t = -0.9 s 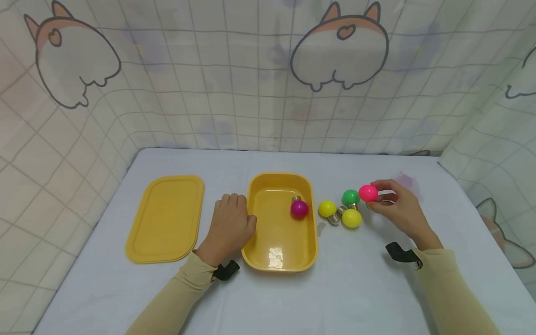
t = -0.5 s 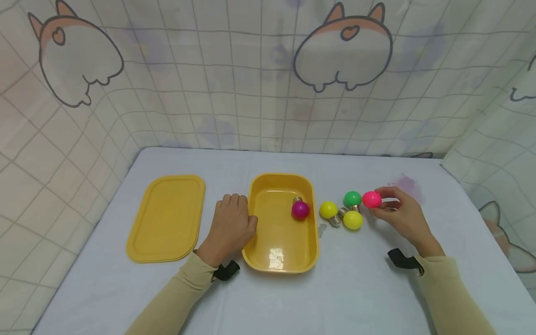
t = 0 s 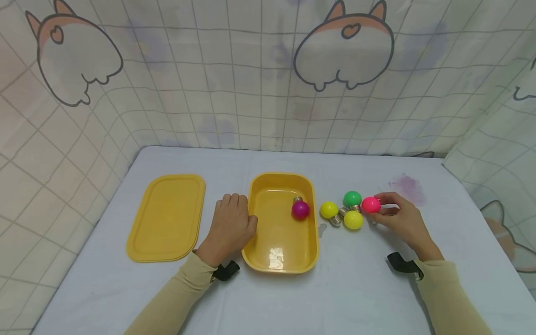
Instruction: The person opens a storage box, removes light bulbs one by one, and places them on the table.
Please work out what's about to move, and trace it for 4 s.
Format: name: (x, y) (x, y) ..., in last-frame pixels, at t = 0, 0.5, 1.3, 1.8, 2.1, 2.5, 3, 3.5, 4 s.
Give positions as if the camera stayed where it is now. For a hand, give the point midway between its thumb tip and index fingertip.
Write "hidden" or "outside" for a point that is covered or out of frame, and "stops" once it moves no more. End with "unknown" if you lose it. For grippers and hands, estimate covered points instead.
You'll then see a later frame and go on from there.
right hand: (367, 205) (366, 204) (363, 182) (325, 183) (314, 187) (297, 191) (287, 195) (285, 201) (285, 210)

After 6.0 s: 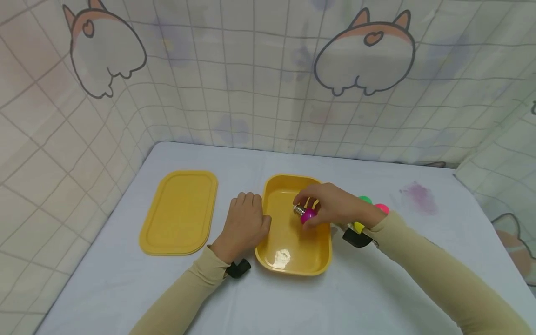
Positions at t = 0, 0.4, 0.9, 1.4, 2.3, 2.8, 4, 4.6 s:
purple light bulb: (307, 216) (314, 217) (325, 217) (343, 215) (366, 206) (378, 203) (402, 214) (399, 220)
right hand: (297, 215) (303, 214) (315, 214) (333, 210) (359, 200) (370, 196) (393, 206) (389, 212)

